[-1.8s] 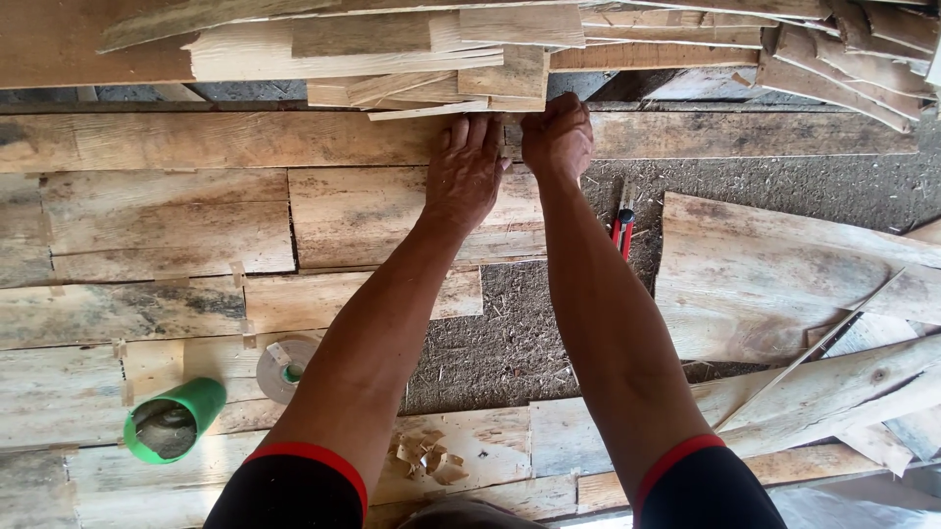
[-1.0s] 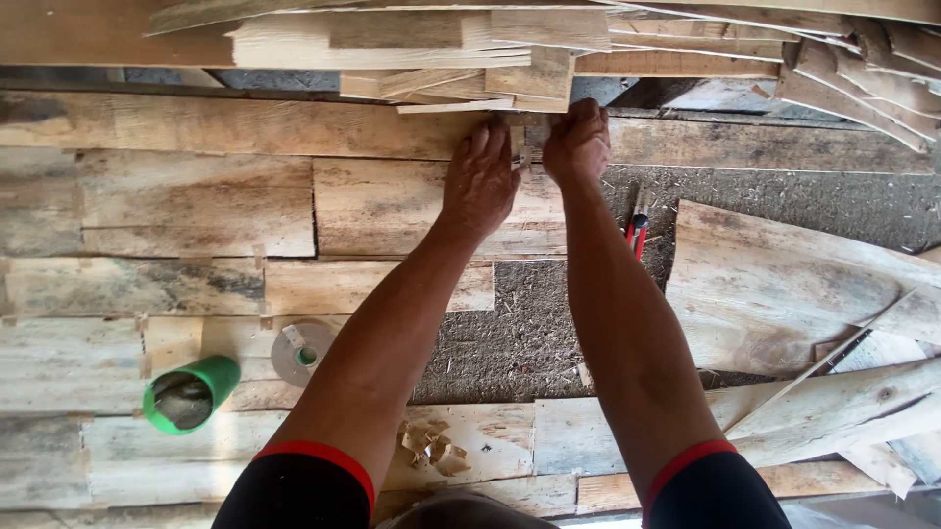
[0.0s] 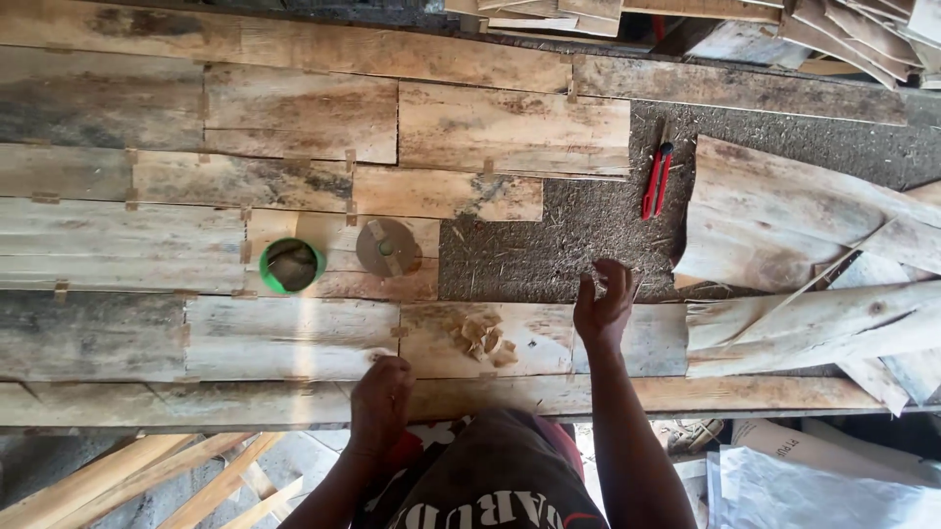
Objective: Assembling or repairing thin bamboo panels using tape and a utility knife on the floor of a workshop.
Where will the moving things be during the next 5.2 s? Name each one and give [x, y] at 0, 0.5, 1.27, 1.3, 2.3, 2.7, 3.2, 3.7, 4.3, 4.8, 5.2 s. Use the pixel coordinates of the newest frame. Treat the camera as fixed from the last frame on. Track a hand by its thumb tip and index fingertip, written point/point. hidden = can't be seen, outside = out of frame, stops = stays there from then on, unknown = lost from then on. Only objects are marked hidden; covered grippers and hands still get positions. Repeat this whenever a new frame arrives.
left hand: [403, 373]/[402, 371] [387, 426]/[388, 416] [353, 329]/[356, 315] [357, 315]/[358, 302] [377, 168]/[376, 142] [378, 163]/[389, 135] [393, 162]/[401, 126] [405, 163]/[400, 122] [389, 166]/[402, 126] [378, 155]/[400, 128] [364, 157]/[377, 123]
right hand: [589, 276]/[598, 264] [548, 324]/[558, 310] [519, 331]/[519, 315] [519, 329]/[519, 312] [536, 322]/[541, 300] [534, 322]/[541, 301] [532, 319]/[540, 298] [531, 318]/[539, 299] [528, 322]/[537, 303] [533, 321]/[538, 302] [541, 323]/[544, 306]

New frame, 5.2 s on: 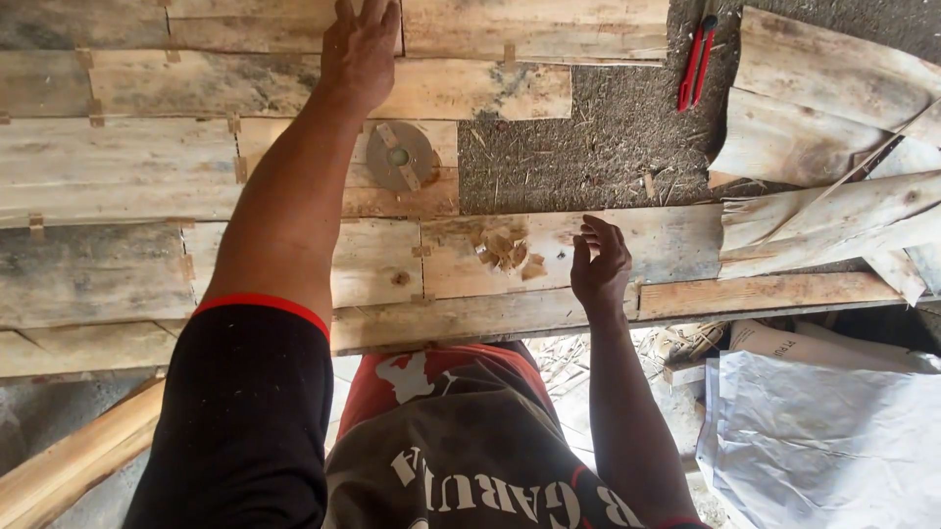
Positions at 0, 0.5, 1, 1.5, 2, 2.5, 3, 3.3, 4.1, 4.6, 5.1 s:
left hand: [374, 49]/[389, 2] [361, 84]/[378, 34] [458, 46]/outside [454, 42]/outside [455, 45]/outside [454, 41]/outside [459, 37]/outside [454, 35]/outside [416, 51]/outside [407, 40]/outside [427, 236]/[426, 233]
right hand: [581, 236]/[585, 218] [589, 243]/[597, 225] [640, 152]/[652, 131] [658, 43]/[693, 15] [655, 41]/[683, 14] [648, 46]/[681, 14] [646, 40]/[681, 10] [647, 35]/[685, 7] [707, 150]/[720, 131] [708, 260]/[700, 248] [559, 265]/[561, 253]

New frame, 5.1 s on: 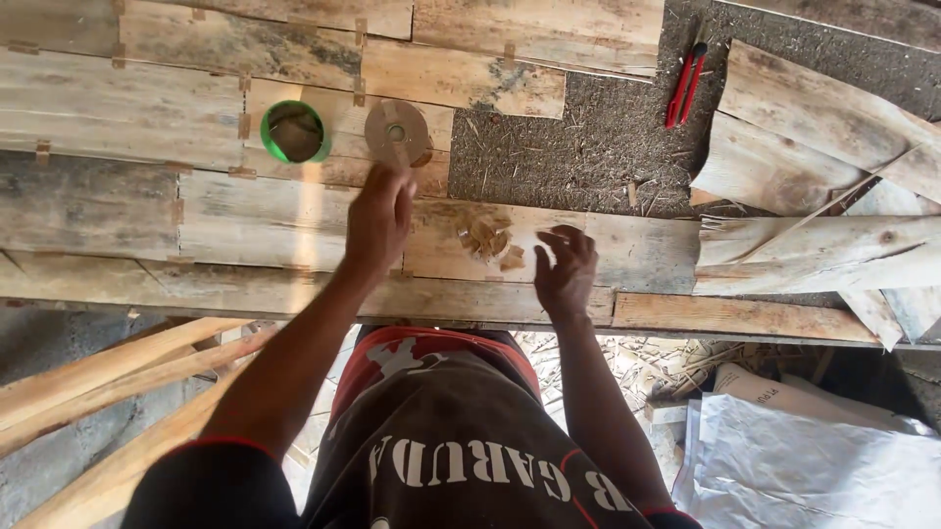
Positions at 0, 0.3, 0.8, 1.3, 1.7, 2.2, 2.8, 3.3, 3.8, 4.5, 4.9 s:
small brown tape strip: hidden hidden [465, 235] [447, 230] [398, 198] [315, 141] [299, 116] [326, 121] [297, 111] stops
left hand: [408, 182]/[407, 179] [385, 266]/[382, 253] [424, 260]/[428, 259] [436, 227]/[435, 219] [391, 200]/[388, 183] [299, 139]/[285, 120] [300, 124]/[249, 114] [318, 116]/[279, 118] [283, 116]/[252, 108] [293, 122]/[269, 98] [284, 120]/[251, 96]
right hand: [539, 245]/[542, 233] [471, 234]/[467, 225] [474, 228]/[469, 226] [457, 231]/[452, 226] [413, 199]/[407, 186] [336, 136]/[336, 136] [313, 114]/[320, 96] [328, 118]/[339, 101] [314, 109]/[324, 83] [314, 112]/[322, 84] [307, 107]/[330, 78]

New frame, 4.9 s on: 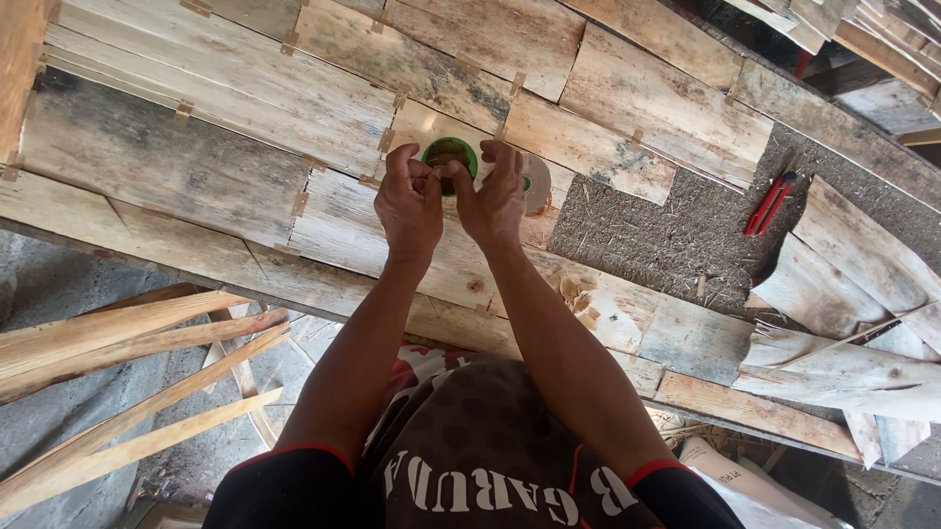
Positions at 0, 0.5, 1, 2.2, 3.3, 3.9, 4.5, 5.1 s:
small brown tape strip: [445, 170] [439, 172] [448, 147] [572, 67] [571, 57] stops
left hand: [432, 171]/[415, 146] [432, 171]/[413, 149] [438, 151]/[409, 125] [543, 97]/[548, 67] [544, 78]/[566, 53] [544, 84]/[564, 53] [543, 85]/[563, 54] [541, 91]/[565, 45]
right hand: [456, 164]/[485, 144] [449, 165]/[470, 155] [468, 146]/[471, 141] [582, 56]/[589, 58] [574, 52]/[579, 53] [574, 51]/[589, 49] [563, 41]/[588, 52] [563, 56]/[593, 47]

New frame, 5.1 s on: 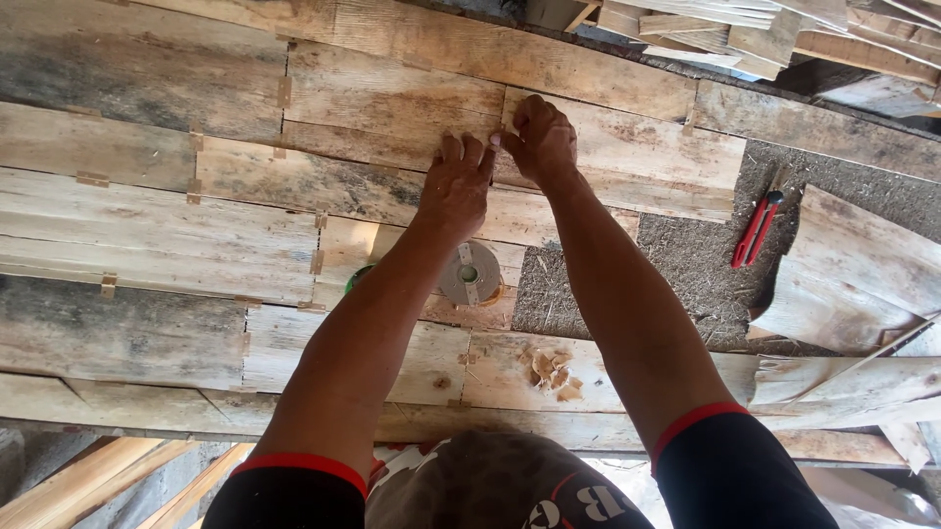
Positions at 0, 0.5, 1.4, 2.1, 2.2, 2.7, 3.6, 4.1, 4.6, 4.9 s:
left hand: [474, 185]/[489, 134] [473, 192]/[479, 146] [471, 191]/[488, 143] [476, 191]/[483, 158] [477, 193]/[483, 162] [468, 186]/[481, 168] [469, 193]/[502, 172] [468, 173]/[499, 144] [480, 214]/[517, 176] [502, 303]/[510, 273]
right hand: [492, 140]/[522, 126] [495, 149]/[523, 129] [489, 128]/[526, 132] [531, 150]/[527, 143] [540, 162]/[531, 157] [498, 231]/[526, 181] [517, 235]/[541, 188] [623, 362]/[635, 343] [594, 383]/[600, 376] [582, 381]/[592, 381]

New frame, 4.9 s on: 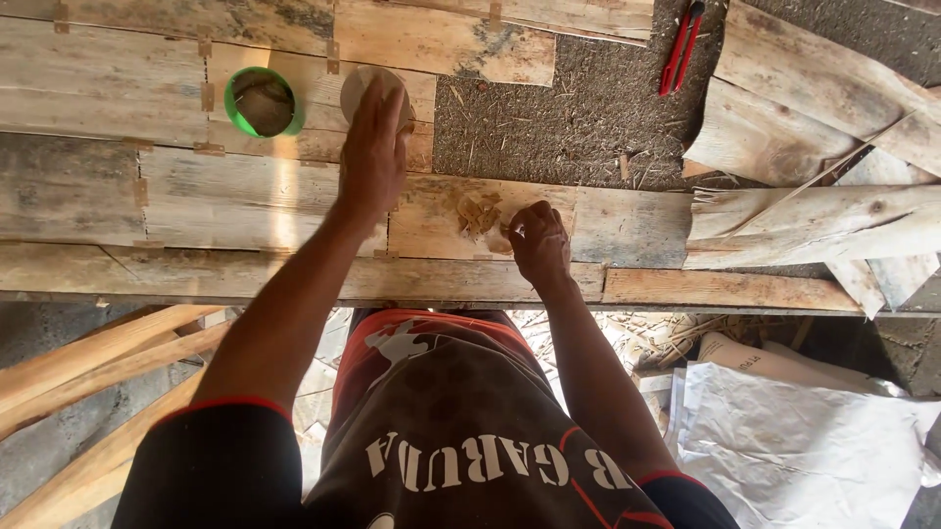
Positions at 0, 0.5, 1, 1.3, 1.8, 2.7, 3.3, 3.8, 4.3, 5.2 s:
small brown tape strip: hidden hidden [518, 226] [504, 211] [405, 195] [282, 143] [237, 96] [271, 102] [249, 101] [243, 101]
left hand: [402, 133]/[398, 84] [409, 214]/[393, 174] [414, 220]/[403, 184] [434, 219]/[437, 217] [398, 192]/[397, 185] [266, 139]/[249, 109] [214, 105]/[173, 70] [258, 94]/[225, 98] [223, 101]/[184, 87] [229, 103]/[184, 73]
right hand: [504, 230]/[515, 229] [514, 228]/[522, 228] [515, 223]/[522, 223] [511, 212]/[516, 212] [407, 198]/[410, 194] [298, 136]/[303, 143] [261, 97]/[273, 101] [273, 100]/[287, 108] [265, 99]/[272, 101] [267, 106]/[263, 93]

